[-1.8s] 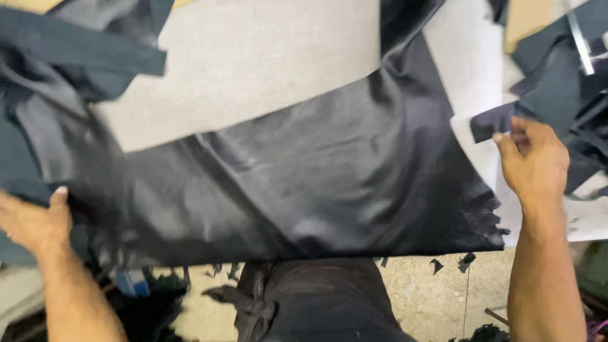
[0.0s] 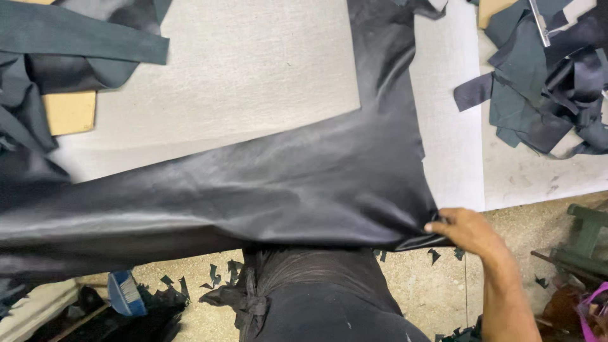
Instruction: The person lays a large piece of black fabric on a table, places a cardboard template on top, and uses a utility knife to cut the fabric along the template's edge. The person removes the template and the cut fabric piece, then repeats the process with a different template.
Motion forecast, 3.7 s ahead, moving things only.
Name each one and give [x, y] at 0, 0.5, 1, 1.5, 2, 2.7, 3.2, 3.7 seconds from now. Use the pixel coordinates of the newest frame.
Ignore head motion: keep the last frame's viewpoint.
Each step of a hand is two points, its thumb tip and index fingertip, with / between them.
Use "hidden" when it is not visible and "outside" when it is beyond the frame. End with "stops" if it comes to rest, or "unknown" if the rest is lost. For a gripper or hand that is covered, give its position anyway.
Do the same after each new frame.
large black leather piece: [304, 185] [302, 194] [301, 190] [302, 190] [290, 180] [269, 180] [337, 184] [326, 204]
right hand: [427, 228]/[436, 226] [392, 214]/[396, 204] [357, 86]/[356, 40] [374, 30]/outside [356, 38]/outside [345, 164]/[364, 129] [398, 221]/[413, 209] [391, 275]/[385, 274]

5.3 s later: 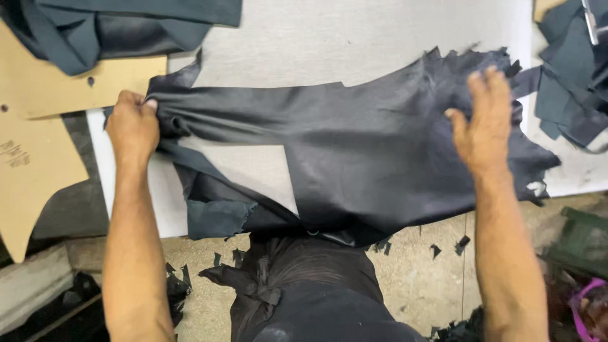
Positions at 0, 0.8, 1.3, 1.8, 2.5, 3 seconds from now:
large black leather piece: [351, 152] [333, 161] [335, 155] [327, 156] [318, 170] [311, 169]
left hand: [158, 96]/[146, 96] [175, 175]/[148, 179] [60, 259]/[56, 269] [155, 139]/[139, 149] [253, 154]/[213, 131] [444, 187]/[442, 143]

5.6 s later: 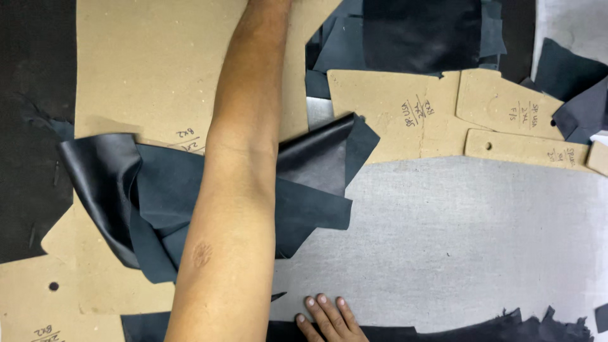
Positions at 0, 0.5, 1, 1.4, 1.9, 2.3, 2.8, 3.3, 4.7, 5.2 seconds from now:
long cardboard strip template with hole: hidden hidden hidden [337, 325] [408, 296] [413, 312] [416, 322] outside [380, 328] [363, 313]
right hand: [306, 332]/[301, 314] [300, 328]/[296, 300] [400, 340]/[407, 294] outside outside [543, 334]/[530, 317] outside/[551, 320] outside outside outside

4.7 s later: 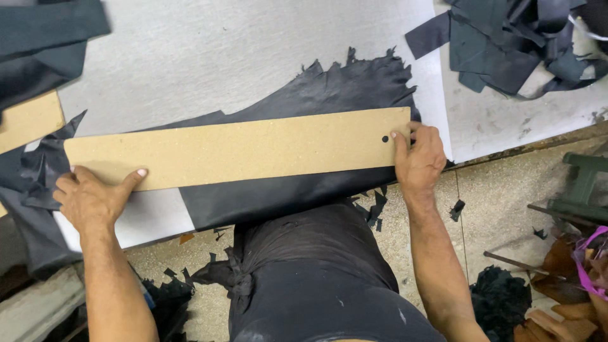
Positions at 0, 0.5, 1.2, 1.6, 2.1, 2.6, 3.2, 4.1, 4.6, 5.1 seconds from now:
large black leather piece: [261, 198] [261, 198] [307, 111] [243, 191] [243, 191] [243, 191] [243, 191] [243, 191] [278, 175] [282, 176]
long cardboard strip template with hole: [247, 150] [243, 150] [248, 153] [260, 149] [280, 138] [283, 131] [285, 125] [250, 130] [266, 121] [271, 121]
left hand: [145, 177]/[74, 173] [180, 152]/[130, 126] [377, 171]/[390, 146] [392, 162]/[404, 134] [376, 143]/[383, 128] [154, 173]/[134, 150] [171, 165]/[149, 142] [169, 160]/[146, 138] [187, 127]/[193, 114] [186, 130]/[191, 117]
right hand: [395, 134]/[411, 126] [413, 114]/[422, 109] [409, 101]/[419, 108] [432, 101]/[434, 102] [402, 133]/[406, 121] [395, 141]/[426, 121] [401, 129]/[435, 99] [311, 155]/[309, 142] [205, 178]/[195, 166] [201, 176]/[195, 166]

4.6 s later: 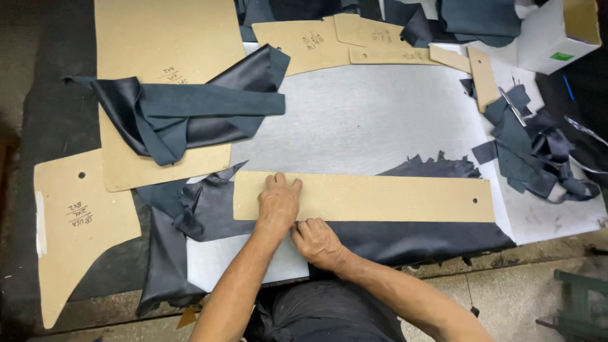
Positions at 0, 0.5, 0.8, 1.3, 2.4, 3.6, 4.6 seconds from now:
large black leather piece: [380, 239] [379, 242] [387, 244] [332, 248] [347, 262] [363, 262] [350, 257]
long cardboard strip template with hole: [361, 198] [364, 198] [367, 199] [363, 195] [358, 224] [358, 224] [369, 220]
left hand: [295, 193]/[298, 184] [292, 195]/[295, 186] [285, 205]/[286, 184] [191, 190]/[179, 197] [327, 252]/[327, 228] [328, 251]/[329, 227] [288, 242]/[260, 217]
right hand: [300, 237]/[294, 225] [295, 236]/[291, 226] [328, 234]/[326, 226] [327, 213]/[330, 183] [305, 204]/[310, 198] [329, 204]/[340, 198] [419, 233]/[432, 218]

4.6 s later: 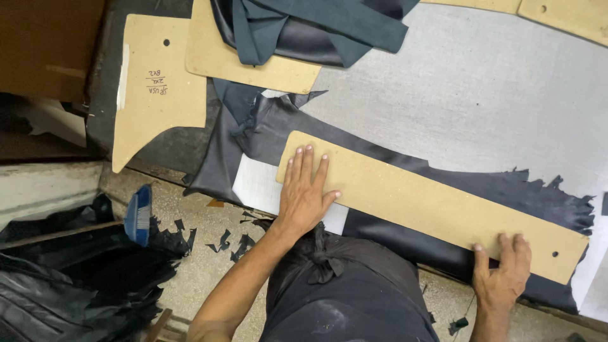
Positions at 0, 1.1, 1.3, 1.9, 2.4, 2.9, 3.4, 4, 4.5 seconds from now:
long cardboard strip template with hole: [432, 209] [429, 190] [431, 192] [430, 192] [404, 188] [402, 195] [409, 196] [434, 200] [436, 198]
left hand: [339, 192]/[324, 155] [333, 166]/[324, 131] [334, 170]/[321, 133] [330, 165]/[316, 128] [320, 169]/[301, 129] [305, 171]/[284, 130] [315, 169]/[289, 123] [328, 168]/[305, 123] [331, 166]/[307, 123]
right hand: [476, 245]/[502, 238] [465, 233]/[490, 225] [464, 235]/[488, 225] [457, 233]/[483, 224] [537, 269]/[555, 262] [520, 279]/[532, 272] [516, 270]/[527, 269] [526, 271]/[543, 266] [531, 274]/[541, 264]

